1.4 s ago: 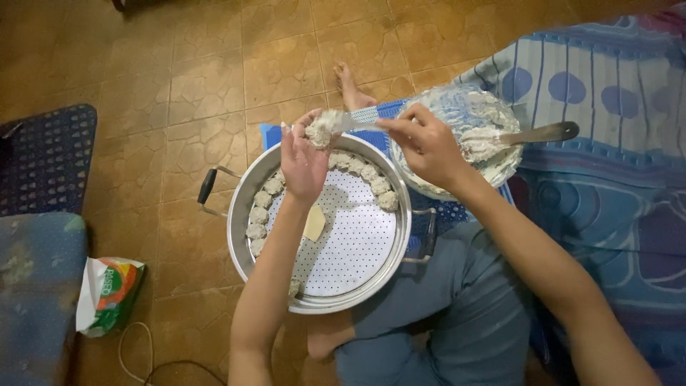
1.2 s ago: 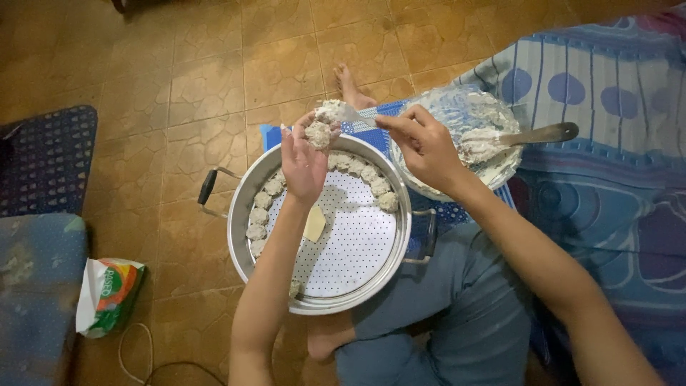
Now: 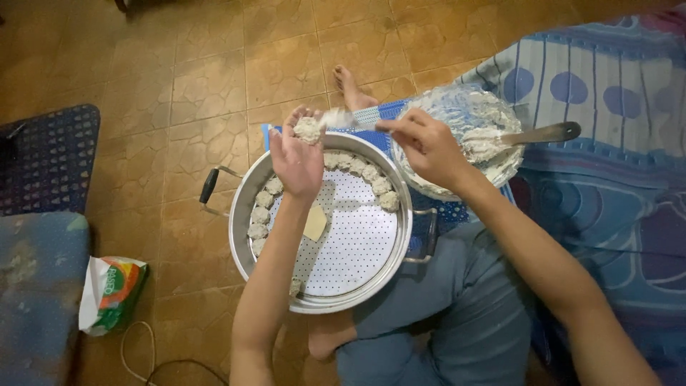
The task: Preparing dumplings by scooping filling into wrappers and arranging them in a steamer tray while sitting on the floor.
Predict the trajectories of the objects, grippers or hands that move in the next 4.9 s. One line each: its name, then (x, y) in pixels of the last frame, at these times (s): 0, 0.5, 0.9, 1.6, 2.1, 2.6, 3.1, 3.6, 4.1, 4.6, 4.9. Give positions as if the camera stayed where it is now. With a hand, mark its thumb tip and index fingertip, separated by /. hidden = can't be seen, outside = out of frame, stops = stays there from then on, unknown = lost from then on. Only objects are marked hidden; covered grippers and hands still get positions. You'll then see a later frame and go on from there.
metal fork: (368, 124) (370, 122) (371, 111) (363, 128) (355, 136) (358, 134) (360, 141) (367, 134) (359, 125) stops
left hand: (269, 130)/(299, 104) (266, 128)/(293, 103) (272, 131)/(292, 111) (281, 132)/(300, 106) (284, 133)/(310, 104) (280, 132)/(306, 104) (265, 134)/(292, 103) (265, 133)/(291, 108) (273, 132)/(303, 106) (280, 136)/(304, 106) (280, 136)/(304, 105)
right hand: (395, 131)/(376, 124) (396, 126)/(378, 121) (397, 124)/(379, 114) (390, 135)/(366, 127) (384, 141)/(359, 136) (388, 137)/(361, 131) (386, 141)/(366, 140) (397, 135)/(378, 134) (387, 134)/(366, 127) stops

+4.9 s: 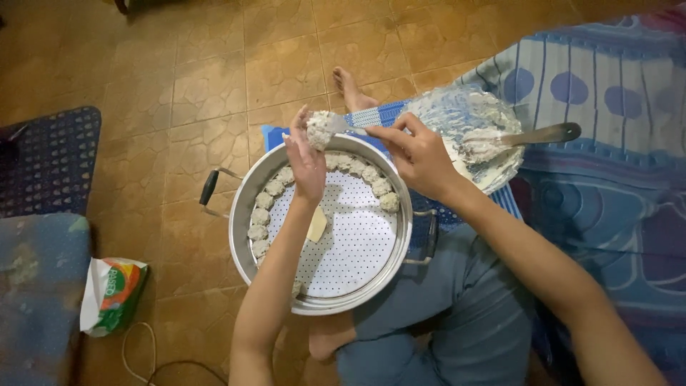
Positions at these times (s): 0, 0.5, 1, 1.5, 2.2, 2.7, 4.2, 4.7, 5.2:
metal fork: (358, 130) (364, 125) (365, 129) (370, 131) (404, 106) (394, 113) stops
filled round dumpling: (318, 132) (315, 134) (313, 133) (310, 138) (361, 222) (361, 222) (390, 219) stops
left hand: (282, 137)/(306, 106) (272, 137)/(297, 103) (267, 133)/(295, 103) (267, 131)/(301, 103) (364, 241)/(366, 207) (358, 235)/(369, 205) (393, 230)/(366, 186) (371, 212)/(362, 191) (348, 210)/(342, 188)
right hand: (388, 136)/(363, 129) (392, 134)/(370, 126) (392, 134)/(375, 127) (397, 136)/(379, 129) (423, 118)/(415, 108) (415, 121)/(404, 114) stops

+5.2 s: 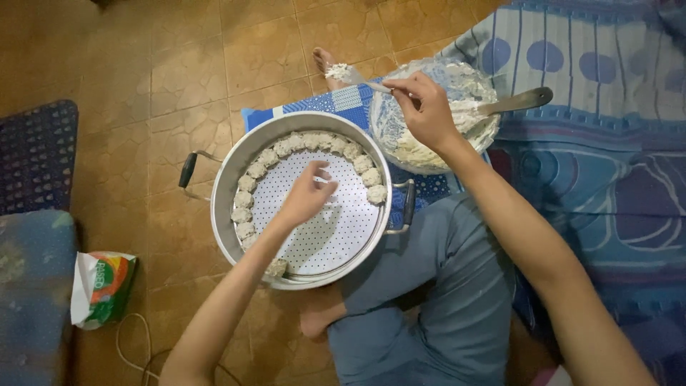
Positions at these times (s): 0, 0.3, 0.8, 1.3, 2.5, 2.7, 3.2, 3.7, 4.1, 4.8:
metal fork: (373, 85) (374, 85) (377, 83) (378, 83) (357, 108) (355, 110) (355, 113) stops
square dumpling wrapper: (298, 201) (299, 201) (300, 197) (300, 200) (324, 104) (318, 105) (310, 110) (306, 110) stops
left hand: (333, 185)/(327, 165) (304, 216)/(295, 185) (299, 210)/(297, 189) (294, 205)/(296, 194) (311, 115)/(311, 99) (307, 119)/(302, 105) stops
right hand: (394, 93)/(384, 85) (394, 92)/(384, 84) (397, 90)/(388, 83) (398, 90)/(388, 83) (375, 112)/(365, 106) (372, 114)/(363, 109) (371, 115)/(363, 112) (374, 116)/(365, 108) (371, 122)/(364, 116) (372, 120)/(367, 117)

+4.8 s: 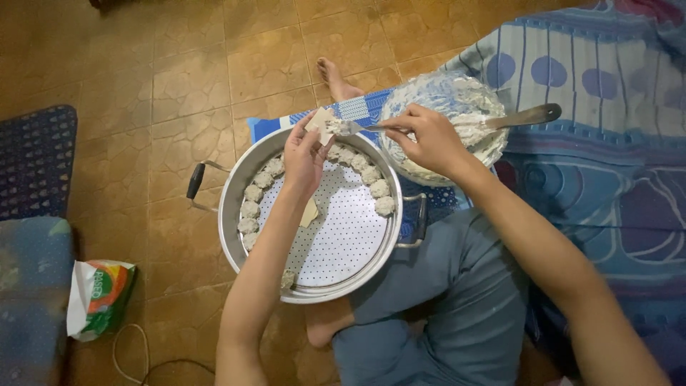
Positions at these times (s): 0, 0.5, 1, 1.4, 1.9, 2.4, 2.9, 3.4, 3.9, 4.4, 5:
metal fork: (371, 128) (432, 79) (436, 120) (436, 134) (430, 130) (443, 112) (431, 138) (429, 127) (437, 141) (431, 138) (429, 133)
square dumpling wrapper: (323, 125) (329, 135) (324, 148) (333, 148) stops
left hand: (316, 129)/(314, 113) (320, 134)/(323, 116) (321, 142)/(323, 127) (328, 140)/(330, 125) (336, 137)/(334, 122) stops
right hand: (388, 131)/(382, 128) (455, 83)/(454, 78) (456, 109)/(464, 100) (455, 109)/(457, 116) (450, 111)/(455, 121) (456, 107)/(461, 106) (450, 119)/(454, 126) (443, 118)/(447, 124) (458, 123)/(460, 130) (448, 118)/(457, 129) (439, 126)/(444, 129)

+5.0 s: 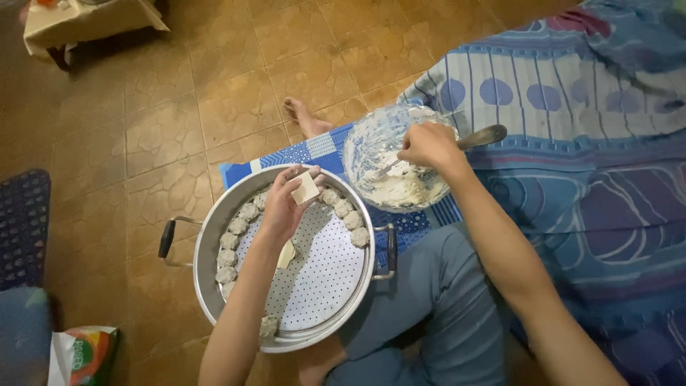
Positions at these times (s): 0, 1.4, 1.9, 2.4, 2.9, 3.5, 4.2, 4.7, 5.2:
metal fork: (396, 161) (340, 157) (340, 162) (336, 163) (333, 163) (335, 156) (327, 152) (323, 154) (331, 145)
square dumpling wrapper: (304, 188) (302, 179) (298, 174) (298, 172) (295, 169) (290, 164) (281, 158) stops
left hand: (300, 178)/(298, 163) (278, 169)/(292, 156) (275, 167)/(286, 148) (301, 174)/(291, 147) (294, 171)/(283, 147) (289, 168)/(276, 147) (278, 159)/(266, 140) (277, 160)/(271, 137) (278, 163)/(272, 138)
right hand: (404, 153)/(409, 155) (359, 153)/(350, 151) (356, 159)/(345, 158) (351, 161)/(342, 161) (353, 161)/(341, 158) (357, 152)/(346, 151) (346, 149)/(337, 146) (342, 153)/(333, 152) (351, 144)/(341, 143)

